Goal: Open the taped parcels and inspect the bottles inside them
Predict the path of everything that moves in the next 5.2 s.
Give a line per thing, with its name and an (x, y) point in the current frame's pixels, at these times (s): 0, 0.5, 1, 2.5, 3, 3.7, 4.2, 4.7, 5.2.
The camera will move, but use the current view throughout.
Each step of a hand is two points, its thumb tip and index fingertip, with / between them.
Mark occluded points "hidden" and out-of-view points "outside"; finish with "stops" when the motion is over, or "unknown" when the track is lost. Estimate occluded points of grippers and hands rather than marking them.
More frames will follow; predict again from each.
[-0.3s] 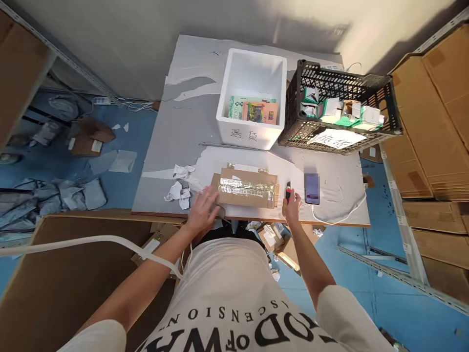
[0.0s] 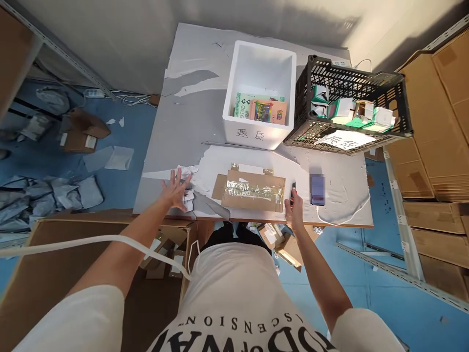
bunch of crumpled white paper scraps: (184, 188) (197, 188) hidden hidden hidden hidden hidden hidden hidden
small white paper strip: hidden hidden hidden (259, 188) (274, 220) (205, 222) (118, 310) hidden hidden
left hand: (190, 205)/(189, 177) (193, 187)/(193, 185) unknown
right hand: (287, 200)/(292, 190) (286, 203)/(286, 195) (285, 201)/(274, 193) (255, 206)/(266, 186) (281, 236)/(276, 231) (249, 203)/(249, 188) (141, 252)/(133, 239) (146, 241)/(143, 235) (171, 225)/(165, 221)

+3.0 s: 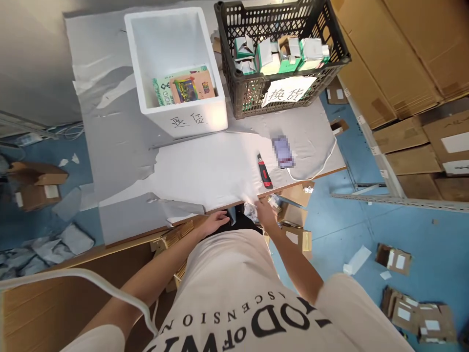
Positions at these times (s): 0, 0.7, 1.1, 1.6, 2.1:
small white paper strip: (248, 198) (167, 228) (118, 339) hidden hidden
left hand: (231, 220)/(229, 214) (162, 231)/(158, 225) (120, 326)/(117, 323) (147, 302)/(149, 302) (172, 262)/(178, 250)
right hand: (259, 210)/(255, 207) (203, 192)/(200, 178) (111, 282)/(98, 273) (138, 264)/(133, 261) (166, 239)/(159, 238)

